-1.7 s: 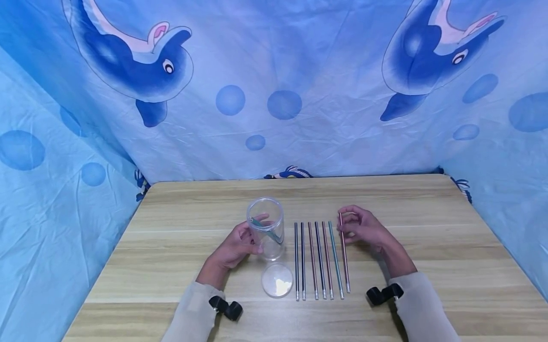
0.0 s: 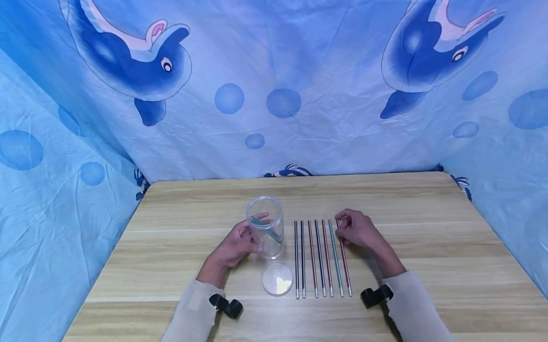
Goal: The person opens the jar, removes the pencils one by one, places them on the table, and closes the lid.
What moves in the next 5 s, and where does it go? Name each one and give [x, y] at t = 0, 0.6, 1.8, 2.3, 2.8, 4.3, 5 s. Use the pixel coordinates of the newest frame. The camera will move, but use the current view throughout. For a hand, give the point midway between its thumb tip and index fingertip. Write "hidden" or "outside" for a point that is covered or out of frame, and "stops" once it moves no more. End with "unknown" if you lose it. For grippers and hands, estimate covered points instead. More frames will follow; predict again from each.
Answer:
teal pencil: [267, 229] [267, 229] [267, 229] [267, 229] [267, 229] [254, 220] [256, 222]
right hand: [333, 228] [333, 227] [316, 212] [284, 219] [250, 228] [243, 229] [247, 226]

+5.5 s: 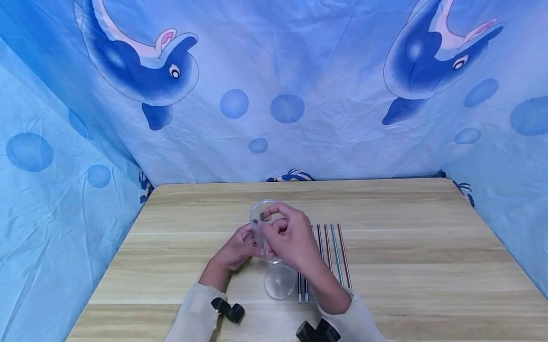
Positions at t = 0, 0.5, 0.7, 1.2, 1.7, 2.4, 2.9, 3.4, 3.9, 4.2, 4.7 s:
teal pencil: [261, 231] [269, 219] [272, 213] [288, 209] [295, 205] [298, 203] [303, 200] [317, 197] [319, 233] [329, 250] [350, 246]
right hand: [254, 223] [270, 205] [279, 200] [306, 183] [317, 181] [319, 178] [324, 175] [353, 170] [328, 188] [318, 206] [337, 207]

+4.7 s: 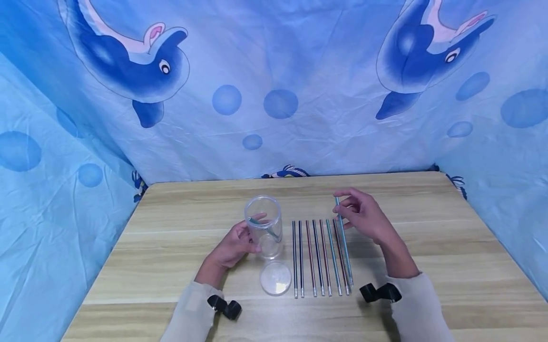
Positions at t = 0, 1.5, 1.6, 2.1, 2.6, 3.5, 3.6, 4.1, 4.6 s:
teal pencil: [344, 241] [348, 256] stops
teal pencil: [266, 229] [266, 229] [266, 229] [266, 229] [266, 229] [266, 229] [266, 229] [255, 221] [256, 222]
right hand: [331, 203] [336, 223] [336, 223] [336, 223] [337, 223] [318, 202] [309, 200] [244, 223] [243, 223]

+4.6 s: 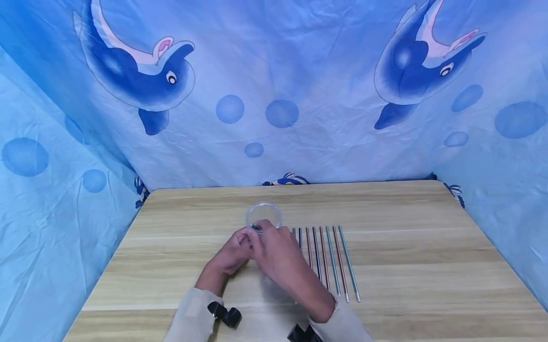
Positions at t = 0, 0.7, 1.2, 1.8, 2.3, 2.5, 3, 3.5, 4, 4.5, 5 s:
teal pencil: [257, 228] [256, 227] [269, 225] [275, 223] [280, 216] [282, 212] [291, 202] [312, 195] [320, 204] [337, 232] [355, 247]
right hand: [245, 228] [246, 229] [264, 212] [279, 194] [295, 184] [298, 184] [311, 181] [344, 176] [347, 175] [337, 192] [341, 211]

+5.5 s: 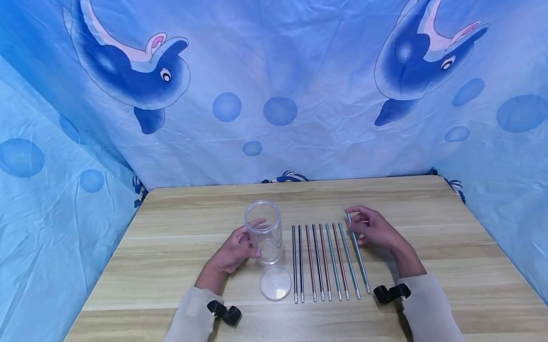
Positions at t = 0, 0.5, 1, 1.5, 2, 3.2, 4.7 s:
right hand: [345, 219] [344, 225] [344, 227] [344, 226] [348, 219] [295, 235] [273, 296]

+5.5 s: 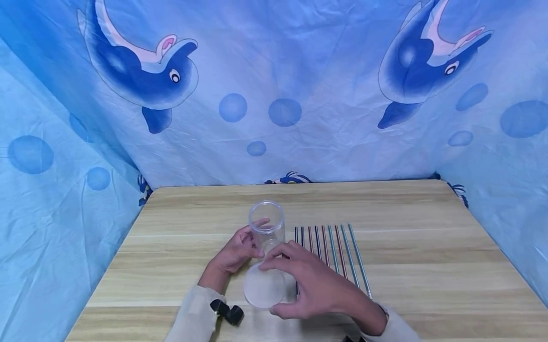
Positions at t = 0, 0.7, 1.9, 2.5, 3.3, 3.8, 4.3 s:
round translucent jar lid: [265, 286] [272, 218] [267, 215] stops
right hand: [260, 290] [267, 222] [259, 222] [259, 223] [272, 211] [274, 212] [271, 220]

